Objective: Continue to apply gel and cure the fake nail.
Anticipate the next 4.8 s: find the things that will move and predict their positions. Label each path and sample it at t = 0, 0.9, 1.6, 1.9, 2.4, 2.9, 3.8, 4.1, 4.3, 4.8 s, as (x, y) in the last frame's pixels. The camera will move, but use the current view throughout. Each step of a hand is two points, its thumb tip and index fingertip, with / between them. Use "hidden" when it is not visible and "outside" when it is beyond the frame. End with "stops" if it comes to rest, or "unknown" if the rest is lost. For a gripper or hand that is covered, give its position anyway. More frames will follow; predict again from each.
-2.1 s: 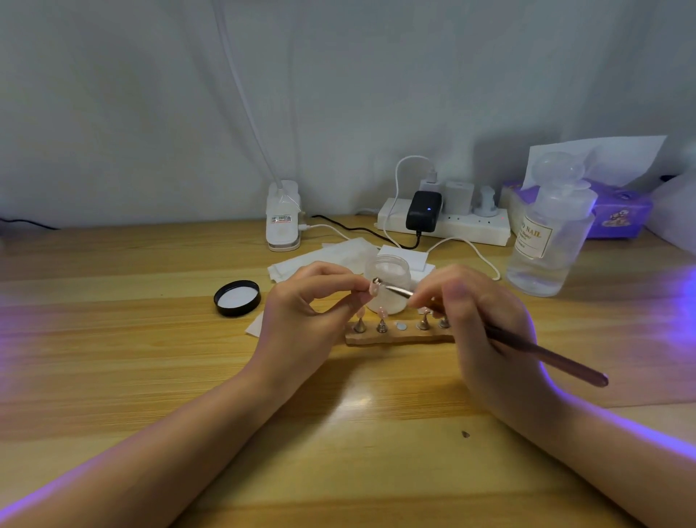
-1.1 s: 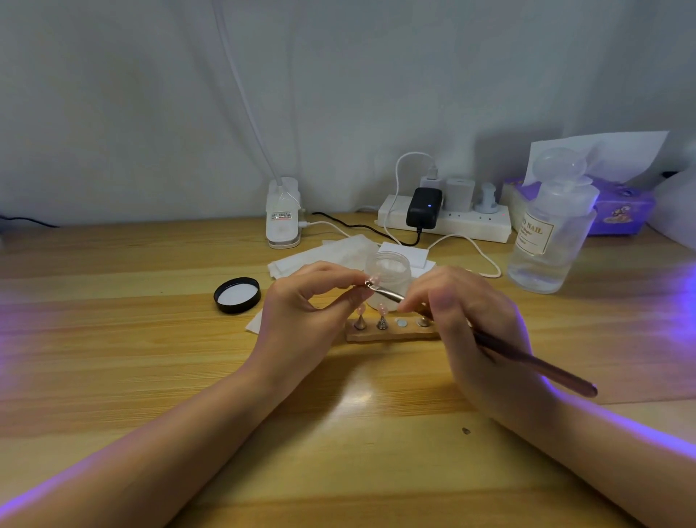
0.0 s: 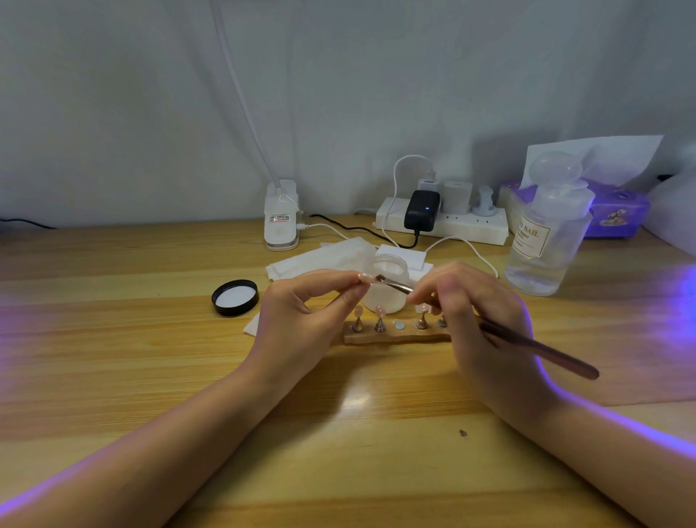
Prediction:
brown-handled nail brush: (486, 326) (481, 324) (488, 327) (489, 324) (464, 337) (468, 341) (453, 314) (450, 324) (463, 314) (460, 325)
pink fake nail on metal stand: (365, 280) (365, 284) (366, 284) (365, 283) (366, 282) (366, 285) (378, 289) (388, 298) (399, 293) (401, 316)
left hand: (369, 290)/(374, 265) (361, 287)/(381, 272) (360, 288)/(380, 273) (360, 287)/(378, 275) (360, 287)/(378, 273) (359, 287)/(378, 272) (386, 295)/(391, 270) (387, 306)/(399, 274) (409, 320)/(398, 279) (398, 340)/(379, 301)
right hand: (446, 273)/(411, 296) (438, 269)/(401, 300) (448, 268)/(407, 297) (447, 271)/(407, 310) (415, 288)/(388, 304) (417, 287)/(387, 308) (379, 305)/(391, 266) (380, 307)/(387, 276) (392, 299)/(403, 272) (395, 318)/(397, 299)

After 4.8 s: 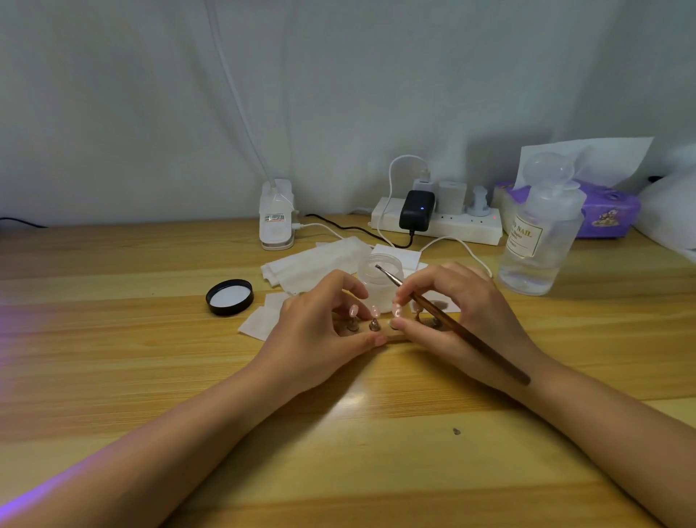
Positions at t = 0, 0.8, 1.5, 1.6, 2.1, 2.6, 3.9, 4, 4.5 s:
brown-handled nail brush: (454, 324) (467, 319) (452, 333) (454, 331) (472, 222) (401, 221) (472, 308) (472, 315) (481, 323)
pink fake nail on metal stand: (416, 311) (415, 313) (388, 304) (389, 299) (358, 278) (355, 279) (365, 281) stops
left hand: (393, 340)/(373, 301) (385, 335)/(369, 299) (391, 324)/(387, 302) (388, 318)/(386, 298) (366, 291)/(369, 274) (364, 294)/(368, 277) (359, 293)/(369, 272) stops
right hand: (390, 318)/(391, 298) (407, 314)/(402, 294) (378, 314)/(386, 282) (370, 310)/(389, 277) (404, 203)/(399, 234) (347, 233)/(381, 247) (430, 252)/(392, 286) (431, 257)/(390, 296) (433, 265)/(395, 308)

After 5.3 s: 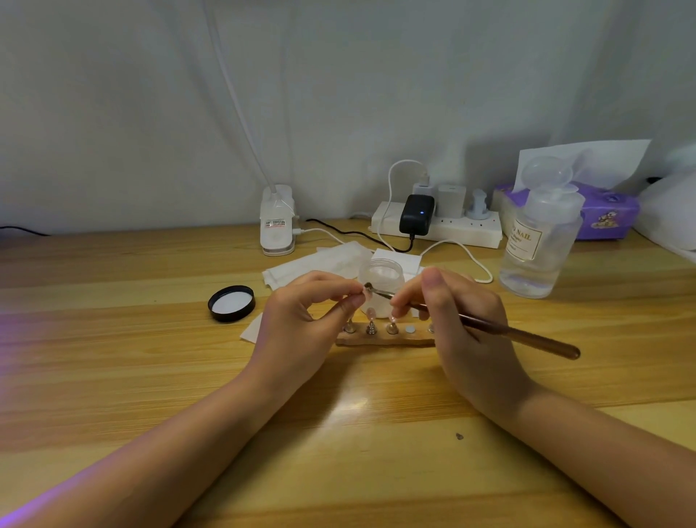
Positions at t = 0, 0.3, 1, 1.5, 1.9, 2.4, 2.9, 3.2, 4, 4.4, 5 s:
brown-handled nail brush: (472, 321) (486, 321) (480, 322) (479, 328) (483, 318) (482, 323) (482, 325) (475, 316) (469, 331) (472, 336) (475, 319)
right hand: (429, 270)/(391, 305) (443, 267)/(401, 302) (433, 273)/(395, 314) (436, 270)/(400, 300) (442, 263)/(404, 296) (438, 268)/(402, 300) (434, 270)/(401, 301) (430, 263)/(400, 299) (423, 276)/(393, 310) (423, 277)/(393, 311) (431, 267)/(399, 301)

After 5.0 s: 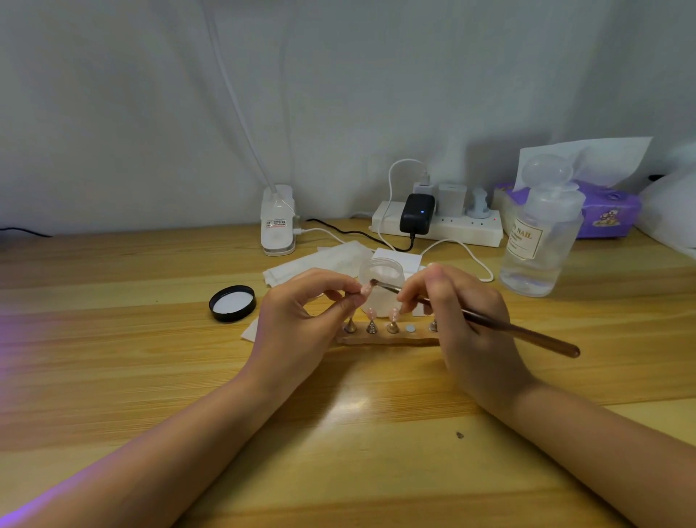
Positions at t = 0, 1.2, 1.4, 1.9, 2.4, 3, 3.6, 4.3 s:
left hand: (364, 298)/(370, 282) (359, 296)/(367, 275) (358, 294)/(369, 276) (358, 296)/(370, 274) (358, 294)/(368, 271) stops
right hand: (431, 266)/(399, 300) (425, 274)/(389, 303) (435, 271)/(395, 308) (442, 271)/(399, 314) (433, 273)/(395, 317) (433, 270)/(396, 300) (417, 272)/(388, 301) (448, 264)/(404, 306)

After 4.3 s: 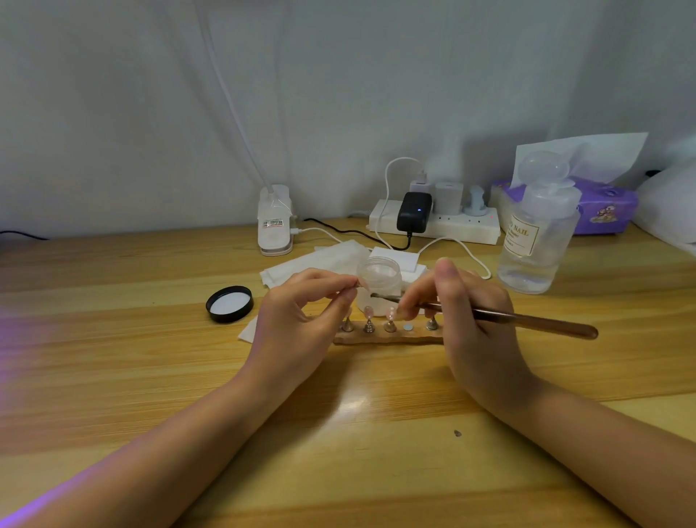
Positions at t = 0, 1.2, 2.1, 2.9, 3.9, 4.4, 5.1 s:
brown-handled nail brush: (484, 315) (464, 313) (483, 310) (474, 323) (464, 312) (470, 308) (465, 317)
left hand: (356, 292)/(365, 264) (356, 293)/(368, 273) stops
right hand: (443, 262)/(400, 304) (425, 269)/(385, 300) (440, 256)/(397, 293) (423, 274)/(386, 319) (427, 262)/(391, 289) (429, 259)/(396, 288) (417, 264)/(386, 297)

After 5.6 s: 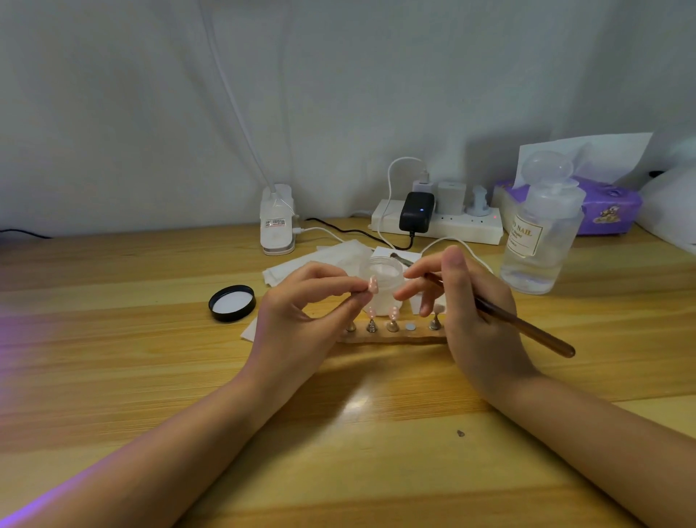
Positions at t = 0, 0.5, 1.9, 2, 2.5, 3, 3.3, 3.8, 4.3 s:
brown-handled nail brush: (483, 304) (489, 309) (479, 322) (486, 324) (493, 326) (487, 325) (449, 315) (462, 305) (501, 311)
pink fake nail on metal stand: (372, 286) (368, 286) (365, 289) (363, 289) (364, 289) (365, 285) (374, 290) (380, 279) (428, 286)
left hand: (370, 298)/(376, 275) (366, 294)/(376, 274) (361, 298)/(372, 276) (361, 298)/(371, 274) (361, 298)/(371, 269) (366, 297)/(375, 276) (375, 302)/(383, 278) (385, 304)/(382, 266) (390, 327)/(364, 257)
right hand: (444, 250)/(405, 273) (432, 254)/(404, 280) (435, 269)/(385, 304) (434, 271)/(384, 315) (439, 270)/(391, 318) (420, 275)/(390, 299) (366, 311)/(377, 270) (377, 273)/(392, 254) (422, 277)/(435, 259)

